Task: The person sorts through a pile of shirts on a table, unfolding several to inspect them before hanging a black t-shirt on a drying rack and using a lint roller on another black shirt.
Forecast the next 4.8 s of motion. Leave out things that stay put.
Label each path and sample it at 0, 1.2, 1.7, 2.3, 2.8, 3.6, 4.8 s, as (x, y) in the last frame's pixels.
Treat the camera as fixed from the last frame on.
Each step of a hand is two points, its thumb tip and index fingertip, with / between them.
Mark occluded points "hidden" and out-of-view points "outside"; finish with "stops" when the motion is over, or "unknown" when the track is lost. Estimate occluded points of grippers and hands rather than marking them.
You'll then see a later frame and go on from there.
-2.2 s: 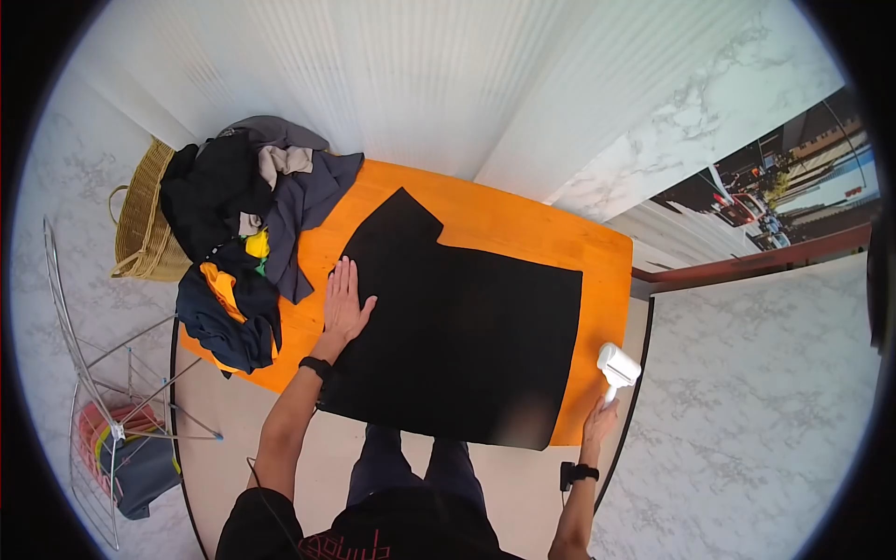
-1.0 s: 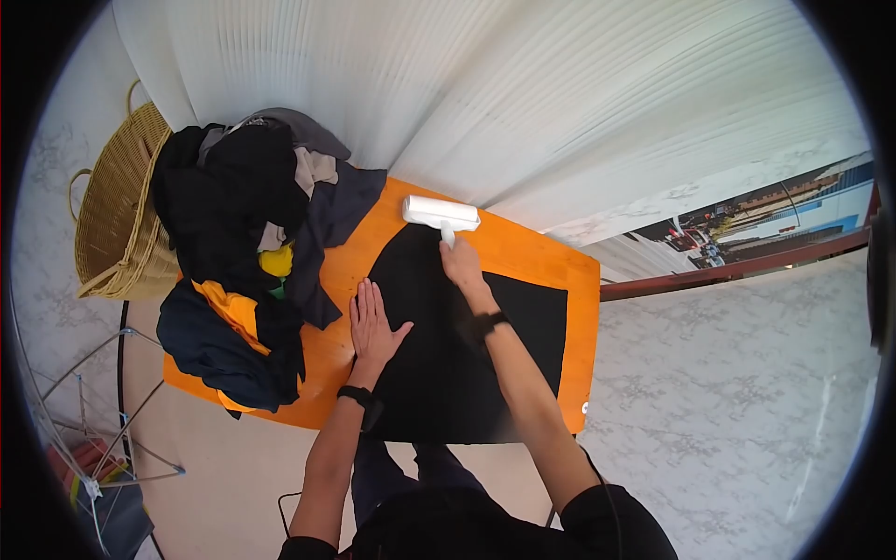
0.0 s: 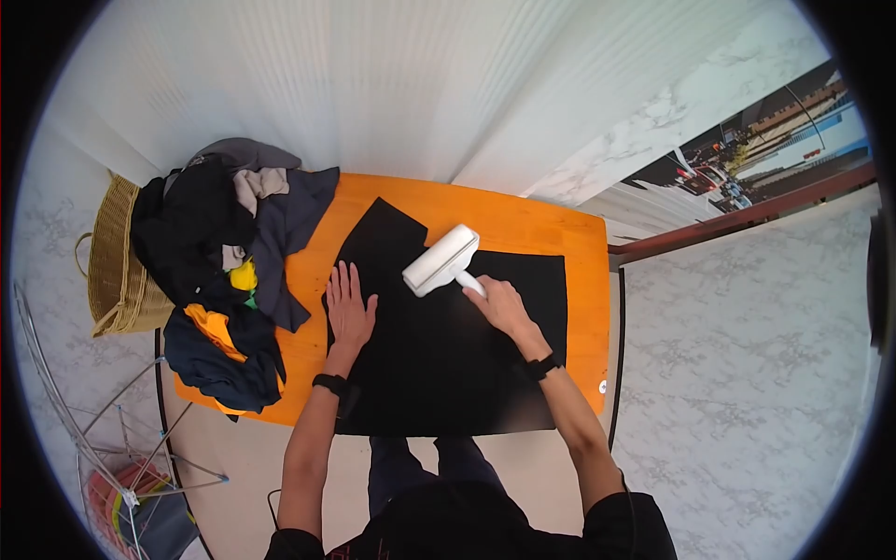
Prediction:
white lint roller: (444, 263) (481, 336) (459, 280) (557, 282) (517, 288) (326, 278) (554, 291)
right hand: (469, 286)/(478, 284) (498, 376)/(505, 363) (491, 290)/(504, 290) (585, 289)/(591, 290) (552, 295)/(558, 295) (362, 279)/(380, 273) (572, 322)/(580, 322)

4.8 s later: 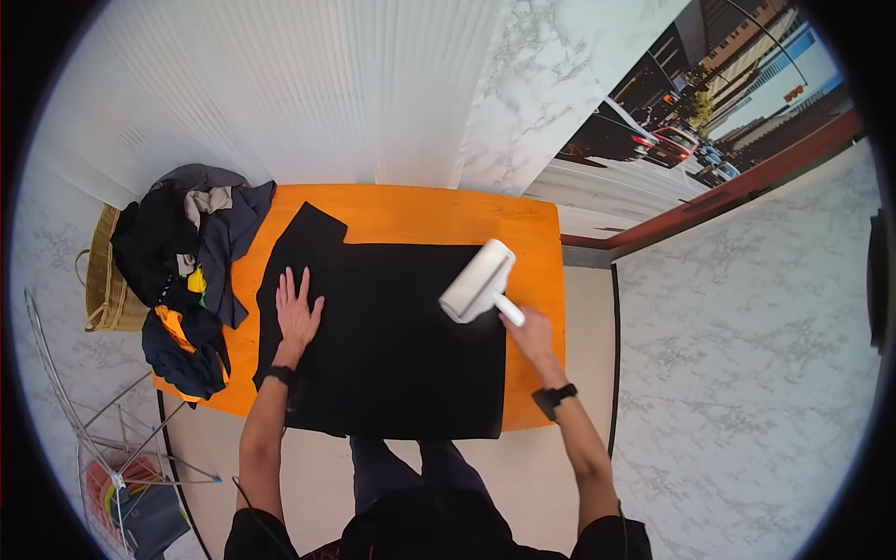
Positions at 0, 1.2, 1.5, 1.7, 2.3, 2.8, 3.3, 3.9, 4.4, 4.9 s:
white lint roller: (480, 284) (351, 286) (288, 283) (257, 282) (440, 309) (534, 324) (368, 331) (252, 332) (443, 356) (538, 366)
left hand: (321, 297)/(304, 269) (373, 369)/(337, 336) (377, 377)/(339, 339) unknown
right hand: (503, 318)/(515, 317) (384, 291)/(401, 290) (314, 284)/(331, 278) (281, 282)/(300, 277) (474, 314)/(488, 313) (562, 335)/(572, 334) (403, 332)/(417, 327) (277, 332)/(295, 328) (478, 364)/(492, 360) (564, 378)/(573, 376)

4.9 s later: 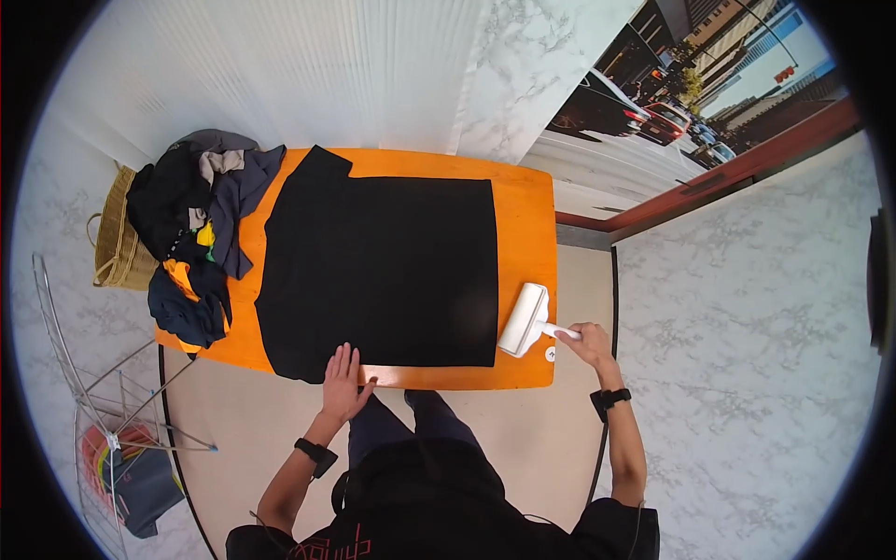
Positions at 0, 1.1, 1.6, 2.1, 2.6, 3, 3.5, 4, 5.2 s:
white lint roller: (528, 322) (246, 311) (418, 335) (522, 359) (498, 327) (490, 328) (467, 331) (515, 327) (274, 261)
left hand: (374, 382)/(357, 349) (417, 399)/(405, 370) (329, 382)/(311, 352) (330, 381)/(316, 351) (435, 383)/(434, 349) (444, 395)/(458, 365) (444, 397)/(452, 358) (450, 393)/(453, 352) (282, 389)/(273, 350)
right hand: (553, 334)/(563, 334) (269, 311)/(287, 305) (452, 344)/(466, 340) (551, 373)/(560, 373) (488, 369)/(495, 379) (478, 368)/(487, 375) (468, 368)/(485, 359) (497, 366)/(502, 376) (274, 302)/(286, 296)

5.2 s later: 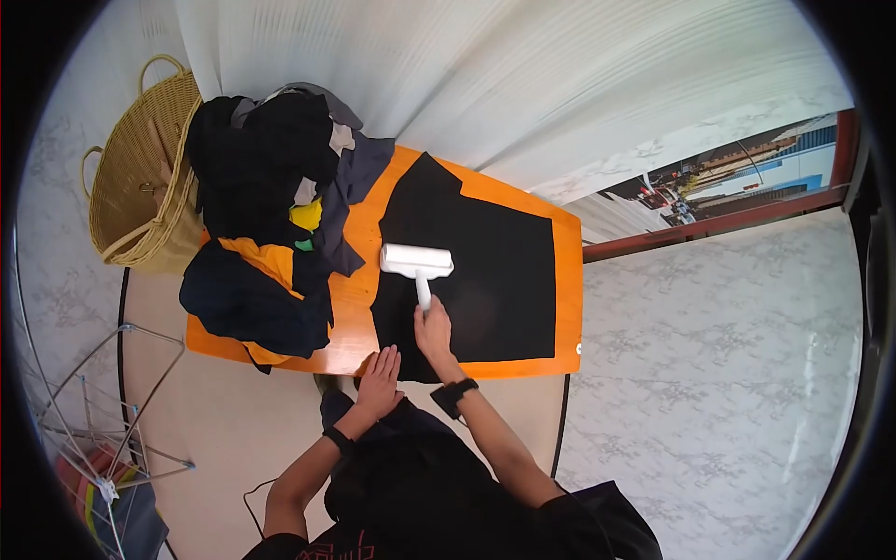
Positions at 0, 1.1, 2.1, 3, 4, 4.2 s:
white lint roller: (417, 263) (424, 305) (445, 279) (451, 242) (468, 308) (470, 270)
left hand: (403, 393)/(398, 354) (371, 363)/(361, 329) (404, 379)/(410, 354) (403, 379)/(410, 353) (427, 386)/(431, 352) (427, 386)/(430, 352)
right hand: (419, 305)/(429, 300) (429, 350)/(440, 338) (444, 322)/(455, 313) (455, 282)/(464, 272) (473, 350)/(482, 339) (472, 312)/(481, 303)

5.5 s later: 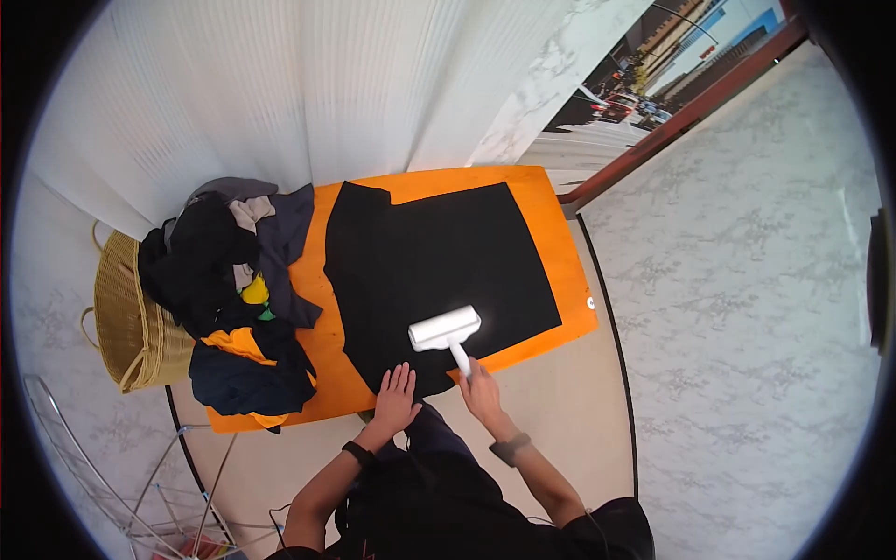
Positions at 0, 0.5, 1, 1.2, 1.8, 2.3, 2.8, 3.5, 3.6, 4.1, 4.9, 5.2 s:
white lint roller: (447, 332) (472, 360) (447, 247) (433, 208) (443, 231) (484, 339) (489, 326) (398, 223) (392, 211) (409, 261) (479, 358) (483, 297)
left hand: (419, 405)/(412, 371) (428, 403)/(421, 367) (448, 390)/(441, 357) (449, 388)/(441, 357) (451, 387)/(446, 362) (448, 392)/(448, 365) (451, 374)/(435, 343) (426, 381)/(406, 352) (425, 381)/(406, 352) (414, 388)/(392, 356) (423, 387)/(407, 353) (468, 379)/(462, 348)
right hand: (462, 373)/(471, 357) (482, 404)/(491, 390) (459, 287)/(467, 275) (443, 245)/(452, 235) (457, 266)/(465, 253) (499, 380)/(507, 364) (502, 370)/(509, 354) (409, 259)/(419, 246) (403, 246)/(412, 236) (422, 294)/(431, 281) (489, 405)/(498, 389) (494, 337)/(502, 324)

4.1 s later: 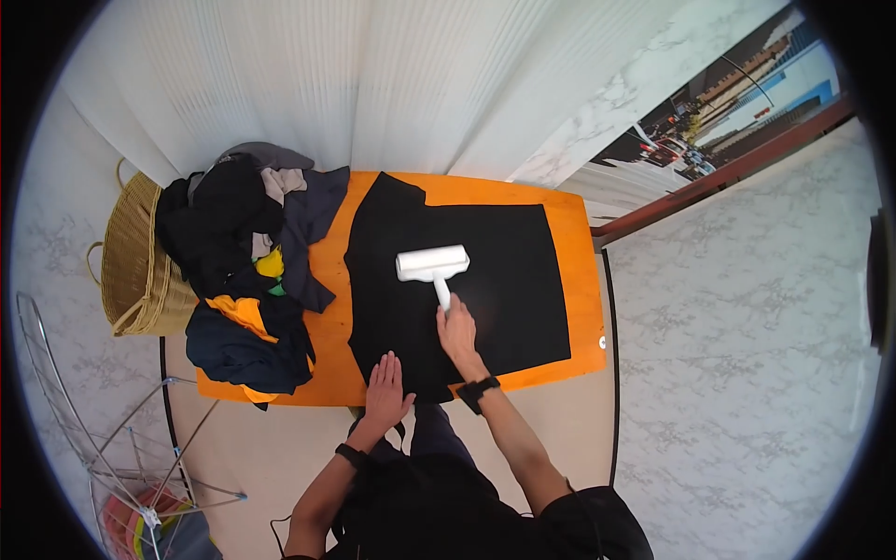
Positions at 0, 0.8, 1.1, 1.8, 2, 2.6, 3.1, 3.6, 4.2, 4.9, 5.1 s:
white lint roller: (434, 266) (485, 378) (501, 317) (494, 203) (495, 228) (512, 366) (518, 347) (477, 353) (515, 367) (514, 230) (509, 208)
left hand: (412, 395)/(397, 358) (422, 395)/(412, 358) (468, 396)/(469, 364) (469, 394)/(474, 369) (470, 397)/(476, 372) (464, 392)/(468, 371) (464, 380)/(458, 350) (419, 395)/(412, 363) (427, 404)/(428, 369) (491, 395)/(496, 371) (491, 394)/(495, 373)
right hand: (441, 302)/(452, 291) (485, 426)/(497, 412) (504, 359)/(514, 348) (496, 238)/(506, 231) (502, 264)/(510, 254) (517, 409)/(528, 394) (522, 393)/(533, 378) (482, 400)/(495, 383) (509, 416)/(522, 403) (516, 268)/(525, 258) (512, 244)/(520, 235)

